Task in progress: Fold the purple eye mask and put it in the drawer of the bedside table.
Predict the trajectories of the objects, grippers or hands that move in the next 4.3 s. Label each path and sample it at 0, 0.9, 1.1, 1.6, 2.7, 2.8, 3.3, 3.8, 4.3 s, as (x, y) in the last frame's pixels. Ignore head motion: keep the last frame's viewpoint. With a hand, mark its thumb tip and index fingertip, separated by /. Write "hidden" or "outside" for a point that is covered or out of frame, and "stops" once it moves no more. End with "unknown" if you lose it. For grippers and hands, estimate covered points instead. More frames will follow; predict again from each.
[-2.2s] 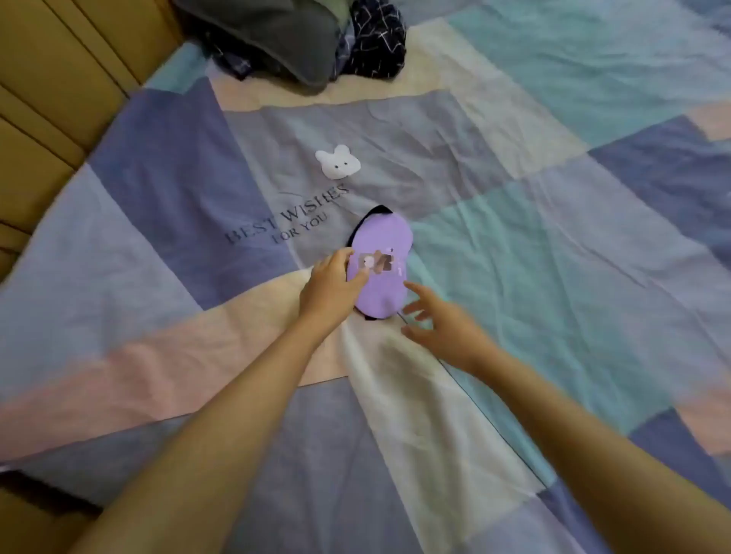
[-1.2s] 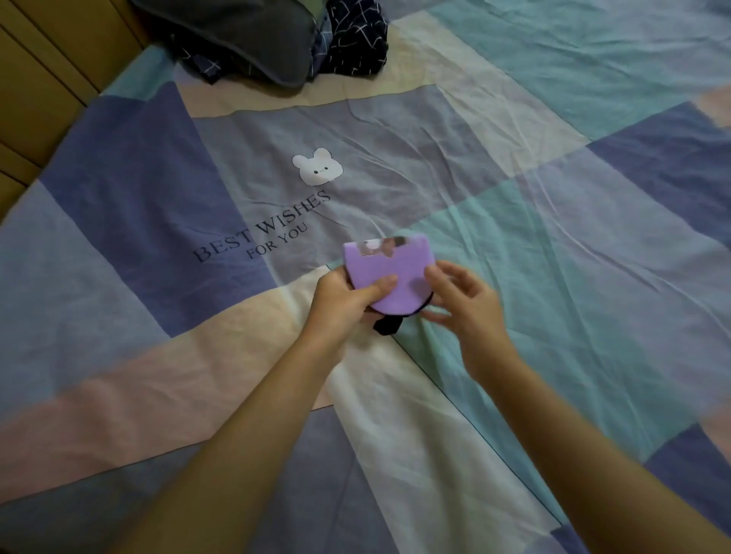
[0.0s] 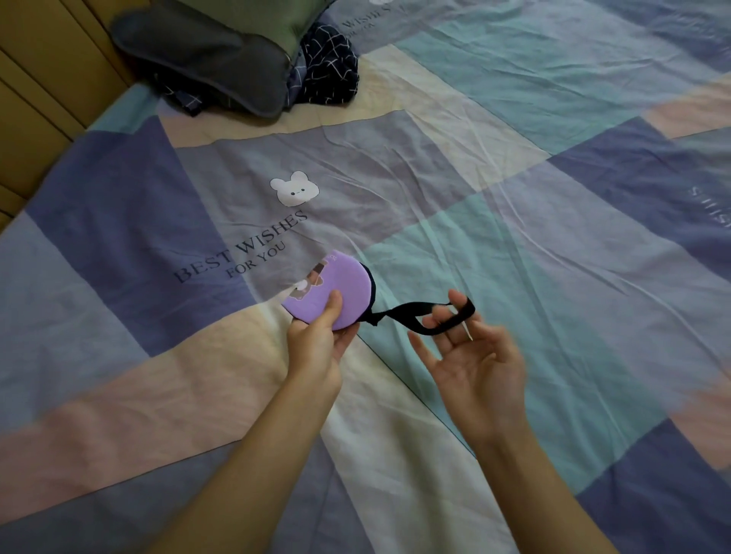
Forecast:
purple eye mask: (331, 291) (404, 351) (411, 351) (379, 348) outside outside outside outside outside
left hand: (338, 291)/(328, 285) (403, 357)/(400, 331) (405, 344)/(411, 327) (383, 349)/(378, 306) outside outside outside unknown
right hand: (464, 323)/(449, 299) (398, 347)/(410, 322) (432, 327)/(426, 329) (384, 354)/(383, 310) outside outside outside outside outside

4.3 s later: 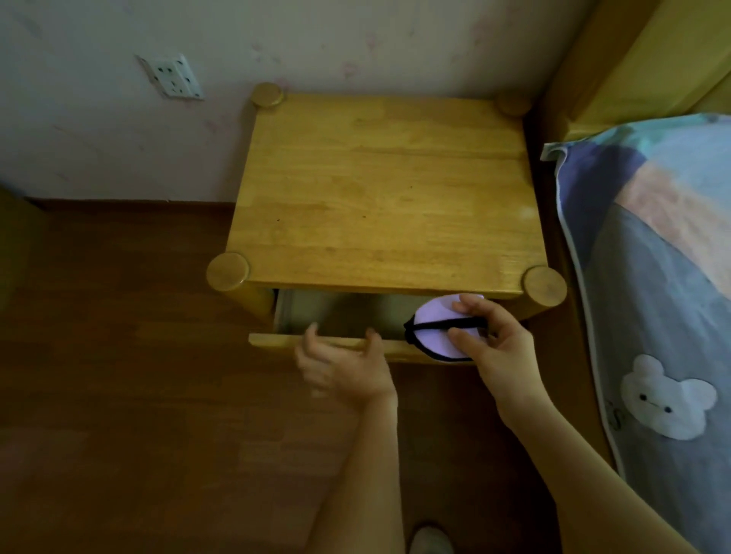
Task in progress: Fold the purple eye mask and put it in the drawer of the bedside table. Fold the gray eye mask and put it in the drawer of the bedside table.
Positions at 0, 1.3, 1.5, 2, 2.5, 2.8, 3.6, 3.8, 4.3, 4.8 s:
purple eye mask: (448, 328) (437, 368) (439, 372) (478, 418) (478, 418) hidden hidden hidden hidden hidden
wooden bedside table drawer: (383, 328) (401, 362) (401, 362) (401, 362) (401, 362) (401, 362) hidden hidden hidden hidden
left hand: (369, 330)/(318, 331) (409, 364)/(416, 340) (420, 343)/(422, 323) unknown
right hand: (452, 331)/(459, 297) (426, 386)/(423, 365) (440, 383)/(439, 361) unknown

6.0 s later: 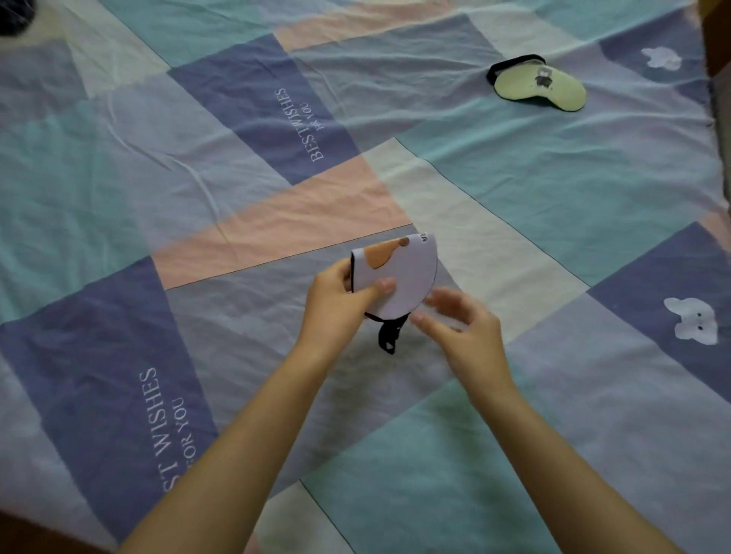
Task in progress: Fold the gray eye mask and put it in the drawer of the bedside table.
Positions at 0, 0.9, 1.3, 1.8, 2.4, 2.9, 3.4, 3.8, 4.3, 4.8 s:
gray eye mask: (394, 276) (351, 283) (340, 284) (393, 326) (400, 329) (396, 324) (117, 48) hidden hidden hidden
left hand: (392, 283)/(390, 256) (355, 293)/(336, 267) (346, 294)/(328, 267) (386, 336)/(380, 302) (386, 311)/(391, 300) (408, 354)/(391, 266) unknown
right hand: (411, 314)/(429, 289) (475, 276)/(450, 261) (462, 298)/(441, 301) (396, 343)/(429, 279) (384, 321)/(412, 312) (403, 383)/(372, 333) unknown

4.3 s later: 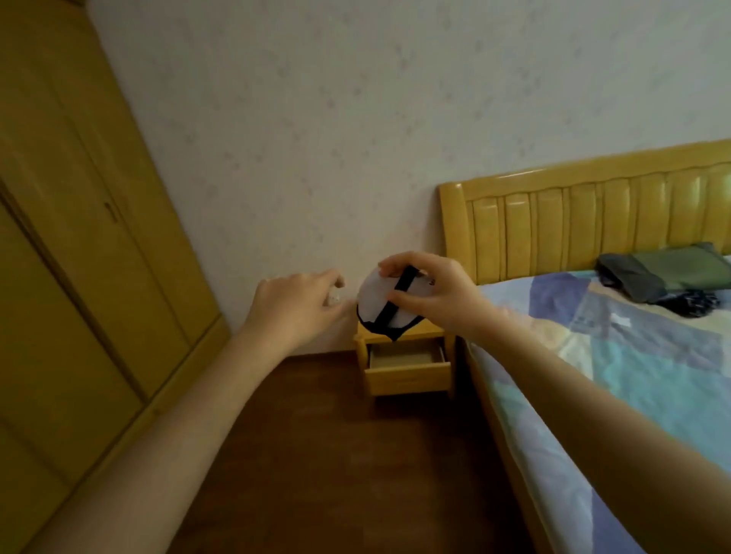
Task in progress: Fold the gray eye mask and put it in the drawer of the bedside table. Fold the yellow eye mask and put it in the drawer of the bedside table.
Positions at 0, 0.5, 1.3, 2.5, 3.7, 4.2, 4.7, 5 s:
gray eye mask: (394, 302) (361, 293) (389, 297) (404, 373) hidden hidden hidden hidden
left hand: (357, 295)/(343, 278) (335, 298)/(328, 295) (380, 301)/(378, 304) (398, 370)/(399, 368) (400, 203)/(400, 204) (415, 183)/(422, 180) (453, 201)/(474, 194) (467, 272)/(505, 271)
right hand: (390, 292)/(381, 266) (357, 287)/(348, 278) (388, 293)/(384, 291) (405, 372)/(404, 370) (415, 210)/(413, 207) (427, 191)/(433, 181) (464, 229)/(483, 216) (451, 358)/(491, 359)

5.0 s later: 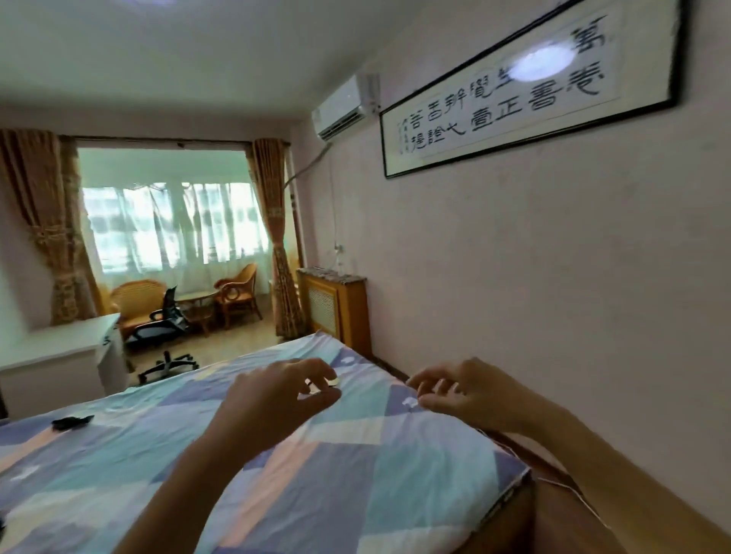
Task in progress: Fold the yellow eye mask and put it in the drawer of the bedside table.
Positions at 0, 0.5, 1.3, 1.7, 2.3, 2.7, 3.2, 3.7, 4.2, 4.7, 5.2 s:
yellow eye mask: (316, 385) (316, 385) (316, 385) (316, 385) (316, 385) (316, 385) (316, 385) (329, 389) (330, 393) (325, 382) (325, 386)
left hand: (345, 391)/(341, 375) (545, 318)/(535, 314) (583, 265)/(576, 264) (515, 262)/(509, 262) (452, 264)/(448, 265) (399, 286)/(394, 289) (349, 316)/(345, 320) (331, 375)/(326, 384) (329, 379)/(325, 383) (329, 368)/(324, 372) (326, 378)/(326, 381)
right hand: (416, 405)/(406, 391) (587, 325)/(576, 321) (619, 270)/(610, 270) (537, 261)/(531, 262) (461, 263)/(457, 265) (405, 284)/(401, 285) (355, 307)/(351, 310) (334, 367)/(328, 373) (331, 376)/(317, 380) (323, 366)/(320, 367) (334, 362)/(337, 360)

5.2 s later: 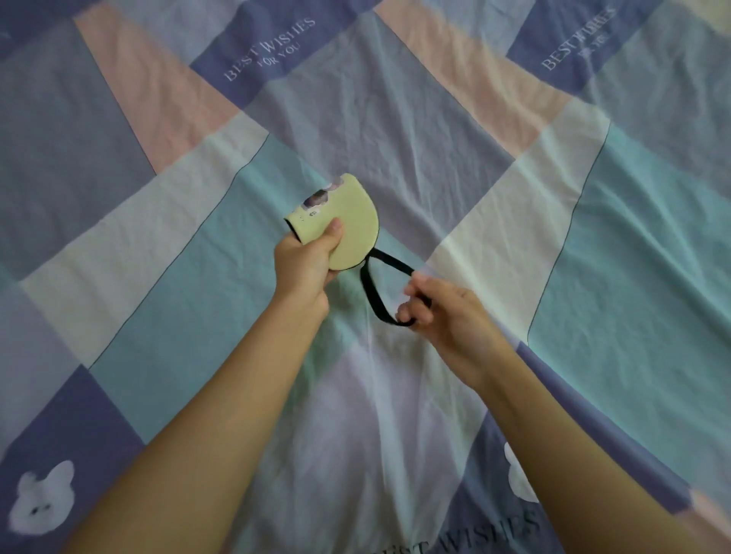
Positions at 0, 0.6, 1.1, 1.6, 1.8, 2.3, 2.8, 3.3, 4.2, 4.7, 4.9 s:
yellow eye mask: (337, 224) (317, 230) (376, 277) (373, 298) (362, 298) (307, 271) hidden hidden hidden hidden hidden
left hand: (340, 221)/(331, 216) (324, 230)/(310, 218) (370, 279)/(365, 253) (367, 268)/(373, 264) (362, 290)/(352, 263) (291, 270)/(299, 228) unknown
right hand: (407, 278)/(403, 295) (466, 267)/(446, 269) (380, 303)/(398, 244) (374, 293)/(380, 275) (368, 288)/(384, 259) (284, 307)/(270, 257) unknown

